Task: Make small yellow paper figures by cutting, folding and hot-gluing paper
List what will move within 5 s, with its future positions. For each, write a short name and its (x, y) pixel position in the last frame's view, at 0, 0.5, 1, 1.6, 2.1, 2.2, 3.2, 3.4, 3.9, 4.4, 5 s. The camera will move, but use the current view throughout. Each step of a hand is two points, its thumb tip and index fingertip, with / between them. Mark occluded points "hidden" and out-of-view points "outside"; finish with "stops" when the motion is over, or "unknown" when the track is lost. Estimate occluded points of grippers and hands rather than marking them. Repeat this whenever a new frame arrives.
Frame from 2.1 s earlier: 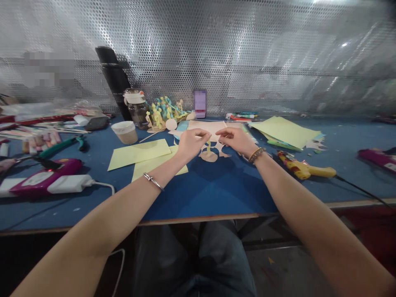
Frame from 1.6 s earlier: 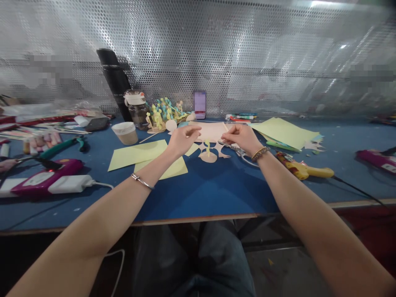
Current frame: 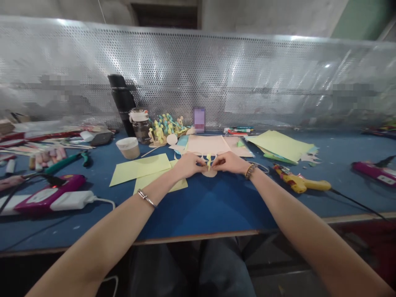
long yellow paper sheet: (140, 168) (140, 168) (140, 168) (140, 168) (140, 168) (140, 168) (139, 168) (139, 167) (140, 168) (139, 166) (180, 123)
left hand: (206, 168)/(207, 168) (175, 147)/(176, 147) (190, 152)/(189, 149) (209, 153)/(209, 147) (171, 150)/(170, 141) (159, 159)/(161, 144) (154, 164)/(155, 155) (155, 164)/(153, 157) (155, 164)/(153, 157) (154, 164)/(151, 157) (174, 109)/(172, 111)
right hand: (213, 169)/(212, 169) (245, 139)/(240, 137) (268, 127)/(264, 126) (247, 133)/(247, 137) (248, 126)/(247, 135) (259, 120)/(252, 133) (234, 165)/(244, 169) (224, 147)/(230, 148) (235, 145)/(230, 147) (319, 230)/(308, 209) (236, 148)/(242, 155)

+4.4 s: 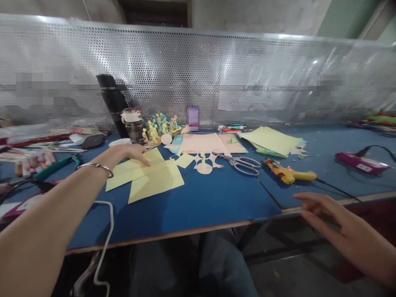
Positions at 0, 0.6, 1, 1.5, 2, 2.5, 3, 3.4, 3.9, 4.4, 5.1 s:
small yellow paper figure on round pink base: (204, 164) (204, 164) (204, 164) (204, 164) (204, 164) (207, 151) (205, 149) (204, 148) stops
long yellow paper sheet: (134, 167) (173, 123) (181, 132) (204, 127) (183, 115) (180, 117) (187, 128) (198, 143) (204, 165) (202, 161) (202, 159)
left hand: (150, 165)/(147, 157) (167, 109)/(165, 111) (171, 121)/(172, 121) (189, 132)/(182, 116) (170, 134)/(169, 136) (169, 136)/(169, 138) (176, 142)/(173, 148) (183, 151)/(181, 155) (194, 171)/(192, 167) (194, 171)/(191, 176) (192, 168)/(188, 175)
right hand: (305, 216)/(296, 199) (229, 145)/(235, 151) (214, 137)/(220, 130) (229, 128)/(229, 133) (210, 150)/(210, 145) (205, 149)/(207, 150) (207, 143)/(210, 142) (225, 158)/(219, 147) (221, 174)/(221, 176) (220, 171)/(222, 173) (219, 167)/(221, 171)

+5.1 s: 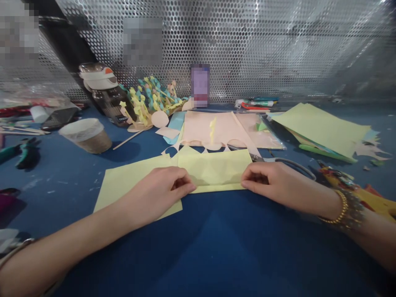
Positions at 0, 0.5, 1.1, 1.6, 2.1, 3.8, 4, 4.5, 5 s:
left hand: (196, 184)/(188, 193) (191, 184)/(206, 180) (179, 191)/(213, 192) (182, 193)/(210, 192) (199, 221)/(211, 197) (181, 214)/(178, 206) (177, 214)/(174, 216) (196, 188)/(190, 159) (193, 196)/(196, 159)
right hand: (244, 183)/(246, 189) (246, 182)/(238, 182) (247, 183)/(238, 185) (249, 183)/(229, 186) (255, 203)/(230, 193) (270, 203)/(269, 208) (275, 198)/(274, 207) (261, 163)/(260, 164) (242, 140)/(240, 142)

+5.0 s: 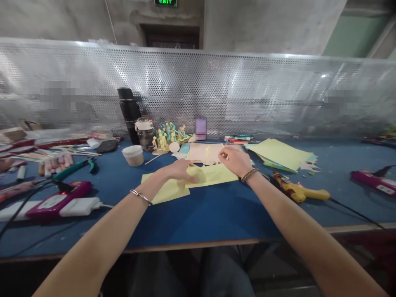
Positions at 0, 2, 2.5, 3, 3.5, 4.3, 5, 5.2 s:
long yellow paper sheet: (210, 175) (215, 153) (211, 145) (204, 148) (194, 141) (176, 132) (169, 128) (170, 128)
scissors with gray handles: (250, 177) (250, 177) (250, 177) (250, 177) (245, 175) (222, 150) (218, 162) (218, 162)
right hand: (222, 154)/(222, 156) (220, 163)/(218, 158) (216, 166)/(213, 156) (219, 161)/(217, 160) (255, 182)/(258, 182) (217, 154)/(216, 160) (212, 164)/(218, 175) (212, 165)/(218, 174)

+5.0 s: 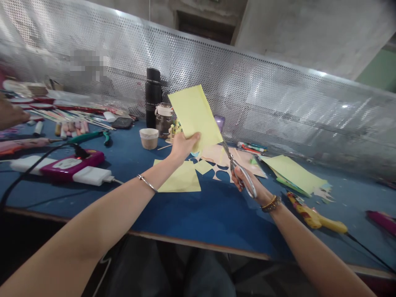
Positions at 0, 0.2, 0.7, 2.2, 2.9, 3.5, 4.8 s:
long yellow paper sheet: (196, 119) (197, 119) (199, 121) (199, 121) (200, 123) (206, 128) (208, 131)
left hand: (200, 135)/(198, 133) (202, 136)/(200, 134) (204, 137)/(202, 135) (205, 137)/(203, 135) (205, 138)/(203, 136) (211, 142)/(210, 139) (209, 138)/(207, 137)

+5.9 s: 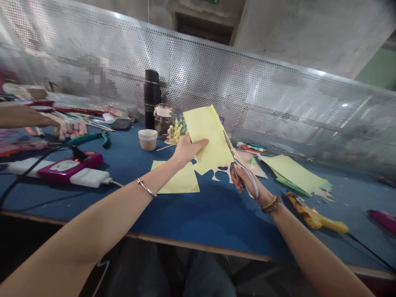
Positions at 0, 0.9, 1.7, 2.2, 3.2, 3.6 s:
long yellow paper sheet: (209, 139) (208, 138) (210, 139) (211, 139) (216, 147) (215, 147)
left hand: (208, 141)/(207, 138) (208, 142)/(206, 138) (210, 143)/(208, 137) (211, 143)/(209, 138) (217, 151)/(216, 144) (217, 151)/(215, 144)

